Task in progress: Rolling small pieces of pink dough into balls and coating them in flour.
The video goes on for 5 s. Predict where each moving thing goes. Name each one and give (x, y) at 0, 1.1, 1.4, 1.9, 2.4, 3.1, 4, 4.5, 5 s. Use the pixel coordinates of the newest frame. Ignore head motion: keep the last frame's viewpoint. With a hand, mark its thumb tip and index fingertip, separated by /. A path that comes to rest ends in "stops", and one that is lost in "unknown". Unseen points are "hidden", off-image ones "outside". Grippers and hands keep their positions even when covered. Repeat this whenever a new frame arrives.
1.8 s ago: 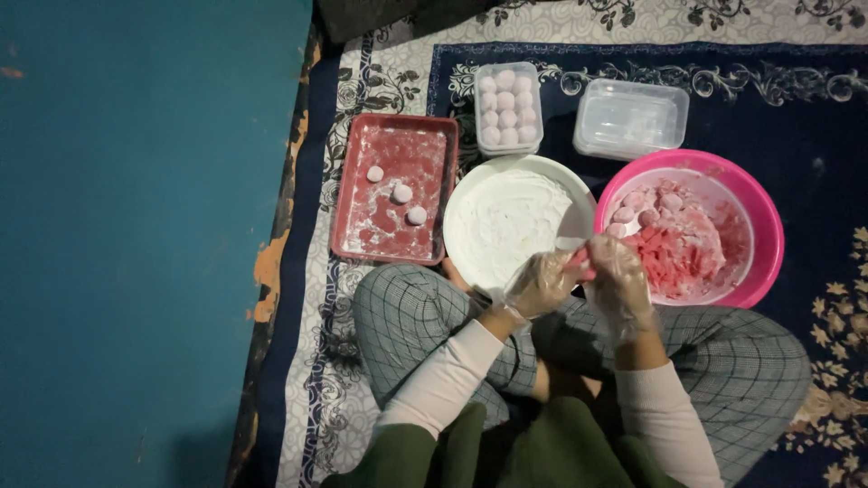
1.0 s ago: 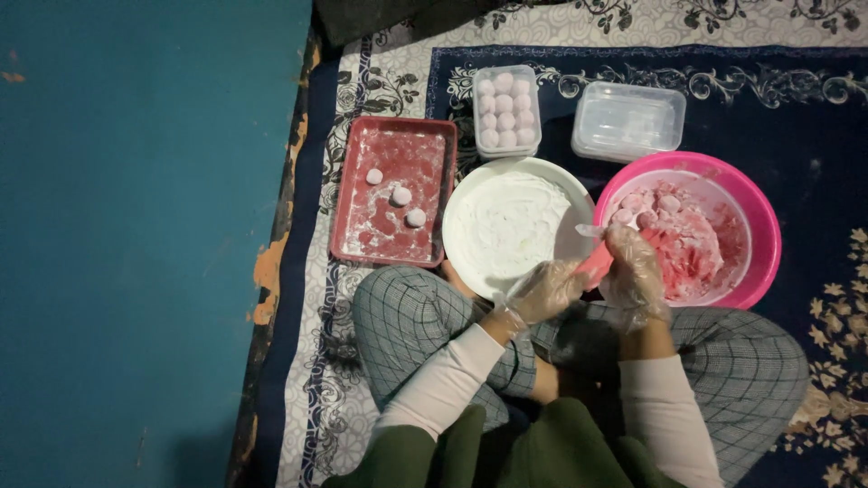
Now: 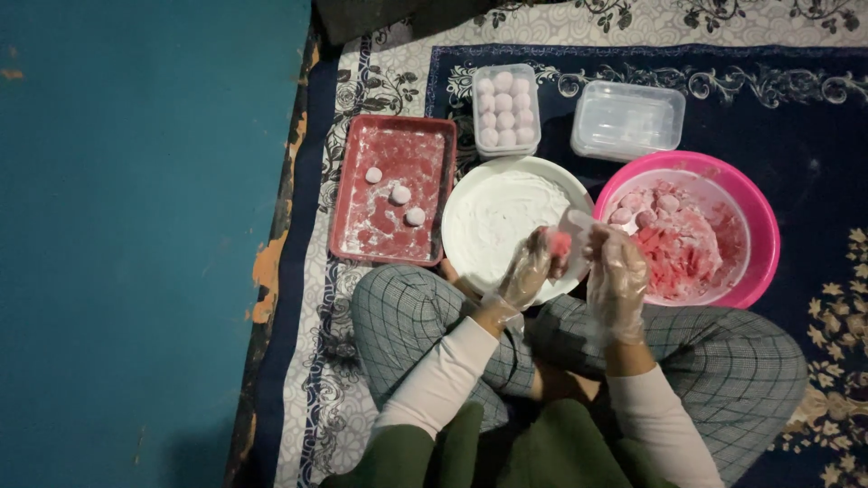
small piece of pink dough: (559, 244) (562, 256) (568, 257) (585, 260) (581, 245) (562, 245) (567, 257) (579, 266) (577, 244)
left hand: (547, 231)/(565, 253) (585, 260)/(571, 264) (581, 270)/(575, 270) (567, 279)/(569, 272) (574, 259)/(569, 262) (566, 238)/(563, 276) (581, 263)/(582, 254) (599, 280)/(588, 286) (566, 235)/(574, 269)
right hand: (605, 238)/(590, 241) (562, 254)/(559, 252) (568, 241)/(577, 256) (592, 222)/(584, 232) (583, 231)/(596, 233) (620, 255)/(583, 238) (574, 255)/(572, 248) (580, 238)/(573, 240) (588, 225)/(586, 228)

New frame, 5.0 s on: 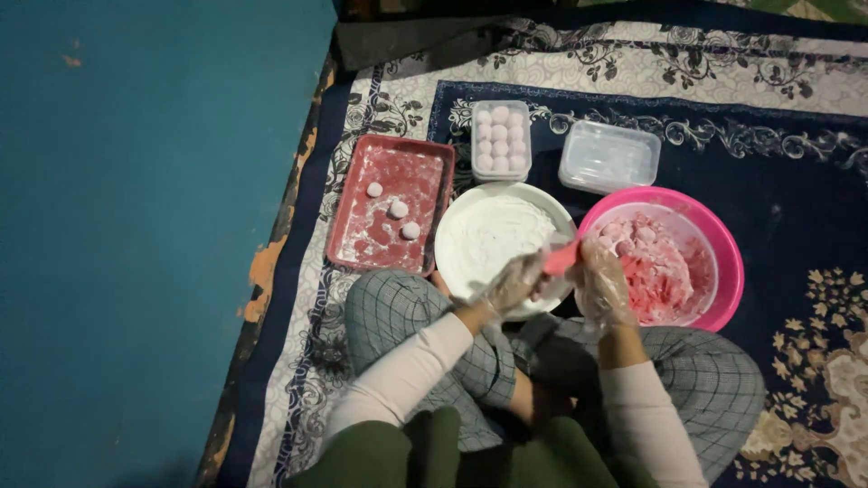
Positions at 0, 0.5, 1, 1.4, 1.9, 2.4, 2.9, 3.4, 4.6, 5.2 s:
small piece of pink dough: (562, 258) (540, 249) (545, 249) (549, 254) (538, 261) (554, 265) (555, 263) (535, 261) (538, 262) (548, 265)
left hand: (552, 246)/(557, 280) (528, 239)/(540, 281) (535, 242)/(549, 264) (547, 250)/(539, 253) (556, 260)/(546, 273) (553, 266)/(552, 277) (551, 259)/(550, 287) (532, 242)/(541, 286) (542, 270)/(536, 271) (558, 261)/(546, 281)
right hand: (572, 241)/(570, 245) (540, 260)/(551, 249) (554, 254)/(553, 245) (545, 255)/(548, 261) (553, 256)/(543, 261) (556, 243)/(552, 249) (576, 243)/(560, 244) (542, 264)/(543, 256) (547, 261)/(541, 268) (548, 260)/(535, 246)

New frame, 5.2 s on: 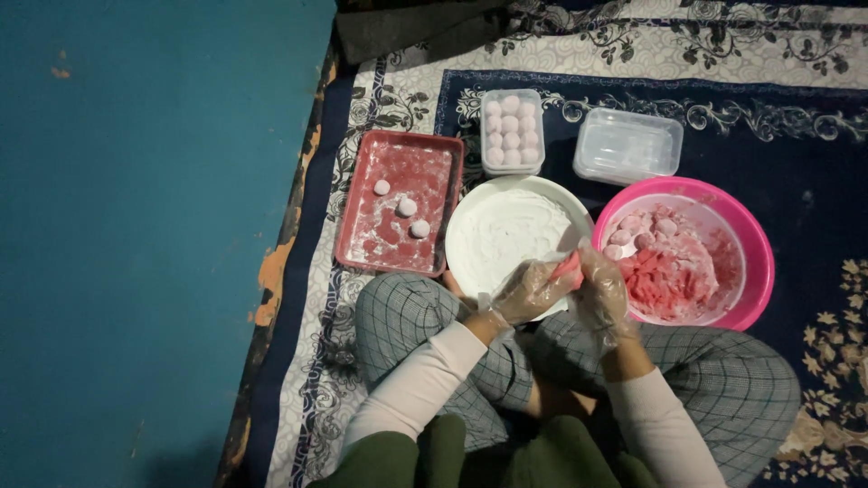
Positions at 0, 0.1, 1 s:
right hand: (568, 262)/(554, 246) (565, 252)/(552, 240) (585, 236)/(580, 239)

